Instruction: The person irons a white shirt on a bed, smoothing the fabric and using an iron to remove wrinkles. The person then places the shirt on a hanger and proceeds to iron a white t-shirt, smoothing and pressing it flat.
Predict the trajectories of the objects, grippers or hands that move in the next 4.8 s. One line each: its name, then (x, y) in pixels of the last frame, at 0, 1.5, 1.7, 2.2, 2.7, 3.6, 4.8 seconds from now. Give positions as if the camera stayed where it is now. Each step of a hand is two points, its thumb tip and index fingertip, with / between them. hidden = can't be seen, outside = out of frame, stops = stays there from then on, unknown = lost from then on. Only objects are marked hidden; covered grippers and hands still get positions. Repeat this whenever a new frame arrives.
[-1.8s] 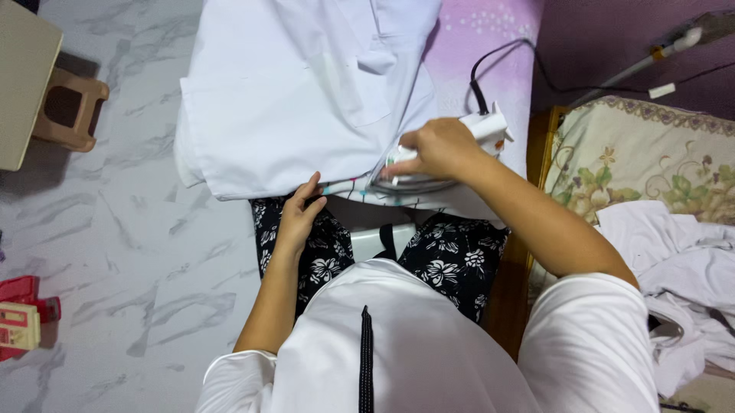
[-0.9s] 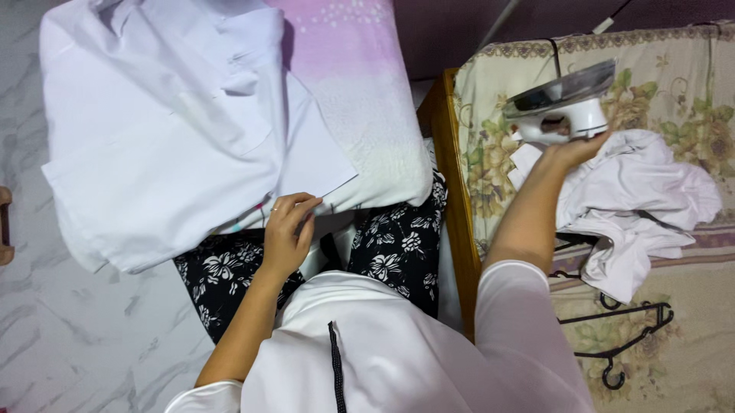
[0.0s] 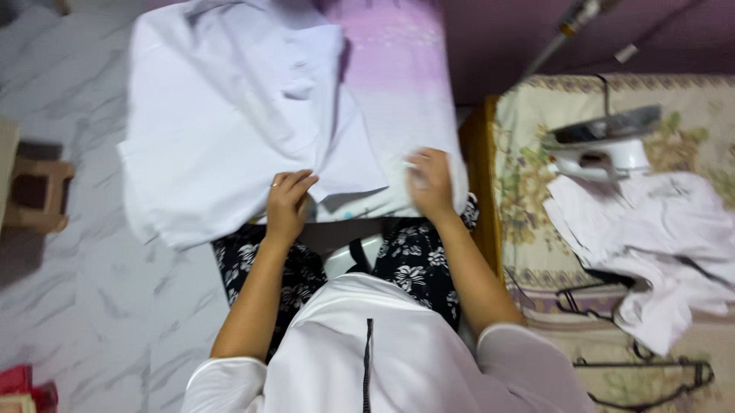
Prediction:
white electric iron: (603, 145) (603, 145) (603, 145) (603, 145) (603, 145) (588, 123) (363, 114)
white short-sleeved collared shirt: (243, 120) outside outside (298, 207) (287, 206) (296, 193) (303, 196)
left hand: (305, 195)/(315, 176) outside outside (315, 102)/(310, 104) (312, 115)/(303, 120) (370, 137)/(368, 98) (280, 153)/(270, 162)
right hand: (414, 172)/(412, 160) outside (106, 357)/(114, 362) (385, 163)/(395, 180) (324, 154)/(333, 122) (580, 131)/(624, 120) (325, 107)/(326, 79)

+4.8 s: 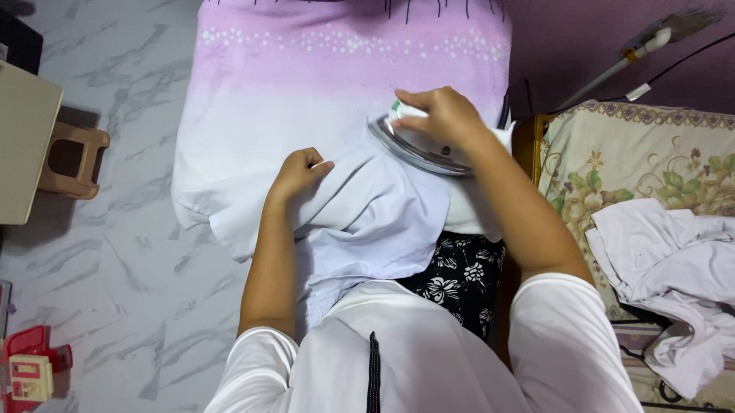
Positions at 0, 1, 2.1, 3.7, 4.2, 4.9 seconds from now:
white electric iron: (436, 143) (460, 185) (654, 132) (652, 158) stops
white short-sleeved collared shirt: (350, 212) (348, 213) (398, 200) (356, 213) (242, 163) (306, 141)
left hand: (331, 166)/(319, 173) (334, 169)/(320, 175) (414, 385)/(431, 355) (310, 210)/(293, 195) (64, 120)/(25, 99) (234, 230)/(260, 202)
right hand: (392, 129)/(394, 98) (427, 163)/(436, 130) outside/(720, 117) (422, 219)/(432, 214) (343, 36)/(338, 32) (466, 155)/(456, 147)

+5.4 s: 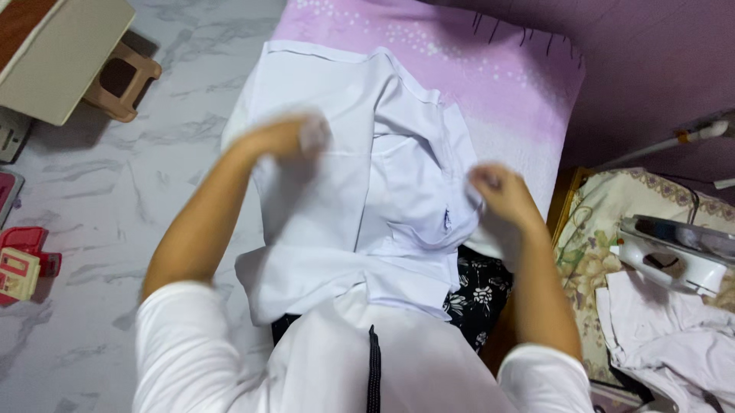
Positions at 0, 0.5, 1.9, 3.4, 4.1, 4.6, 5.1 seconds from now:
white short-sleeved collared shirt: (362, 184) (364, 178) (359, 219) (369, 240) (403, 228) (379, 226) (383, 224)
left hand: (313, 156)/(318, 141) (278, 87)/(266, 78) (348, 162)/(345, 158) (353, 211)/(359, 208) (401, 151)/(397, 143) (438, 161)/(447, 150) (443, 173)/(460, 157)
right hand: (473, 187)/(473, 177) (470, 141)/(476, 137) (389, 150)/(381, 131) (426, 208)/(422, 201) (473, 162)/(468, 175) (452, 156)/(459, 157) (439, 208)/(438, 199)

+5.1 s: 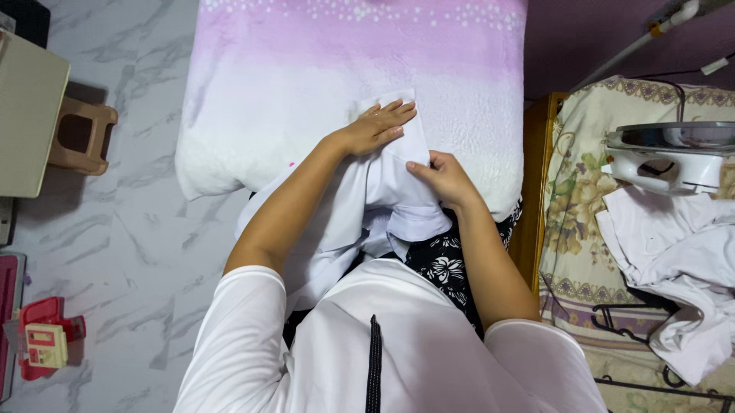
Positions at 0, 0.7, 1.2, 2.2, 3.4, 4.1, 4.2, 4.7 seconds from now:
white electric iron: (666, 156) (666, 156) (666, 156) (457, 138) (415, 110) (365, 98) (371, 106) (454, 137)
white short-sleeved collared shirt: (356, 201) (359, 193) (359, 193) (359, 193) (333, 195) (332, 196) (334, 196) (343, 195)
left hand: (401, 131)/(414, 110) (419, 155)/(426, 113) (414, 148)/(408, 98) (357, 96)/(359, 65) (328, 160)/(317, 174) stops
right hand: (408, 167)/(406, 159) (575, 204)/(575, 204) (661, 162)/(722, 167) (401, 135)/(415, 96) (371, 119)/(379, 78) (321, 104)/(329, 66) (325, 101)/(340, 68) (416, 137)/(425, 102)

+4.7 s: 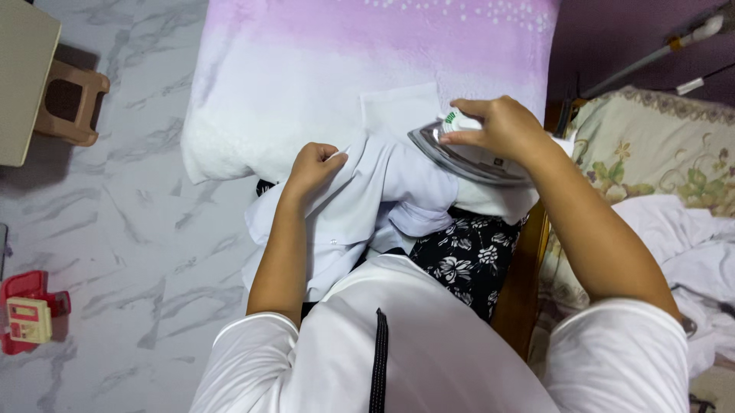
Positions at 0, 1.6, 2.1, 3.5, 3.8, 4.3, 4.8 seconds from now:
white electric iron: (485, 149) (493, 15) (526, 8) outside stops
white short-sleeved collared shirt: (358, 195) (365, 190) (373, 189) outside outside (31, 287) outside
left hand: (343, 157)/(329, 171) (347, 155)/(343, 160) (381, 129)/(372, 111) outside outside (55, 271)/(42, 259) outside
right hand: (439, 143)/(450, 105) outside (608, 1)/outside outside outside outside (183, 229)/(103, 149)

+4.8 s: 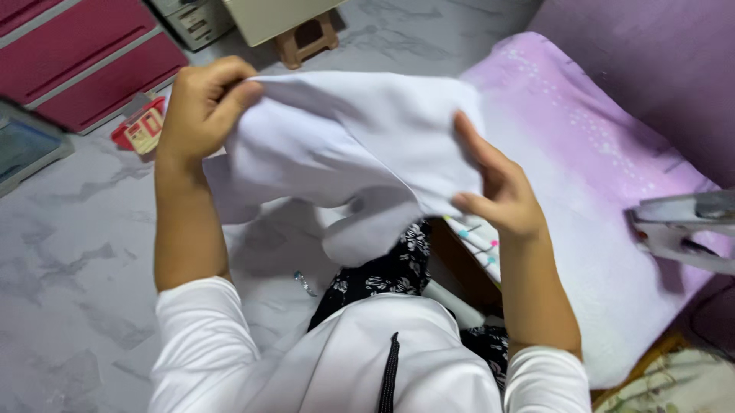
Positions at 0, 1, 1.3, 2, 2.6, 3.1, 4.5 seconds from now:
white electric iron: (689, 229) (689, 229) (689, 229) (600, 264) (591, 317) (574, 216) (665, 240)
white short-sleeved collared shirt: (345, 149) (471, 213) (476, 205) (477, 205) (478, 213) (453, 212) (468, 212)
left hand: (263, 87)/(255, 90) (543, 160)/(531, 152) (559, 197)/(560, 193) (530, 292)/(524, 280) (547, 220)/(560, 209) (505, 162)/(496, 143) (455, 115)/(467, 103)
right hand: (455, 203)/(461, 123) (587, 280)/(636, 267) (681, 275)/outside (637, 231)/(674, 209) (608, 291)/(625, 265) (591, 181)/(614, 159) (710, 221)/(725, 222)

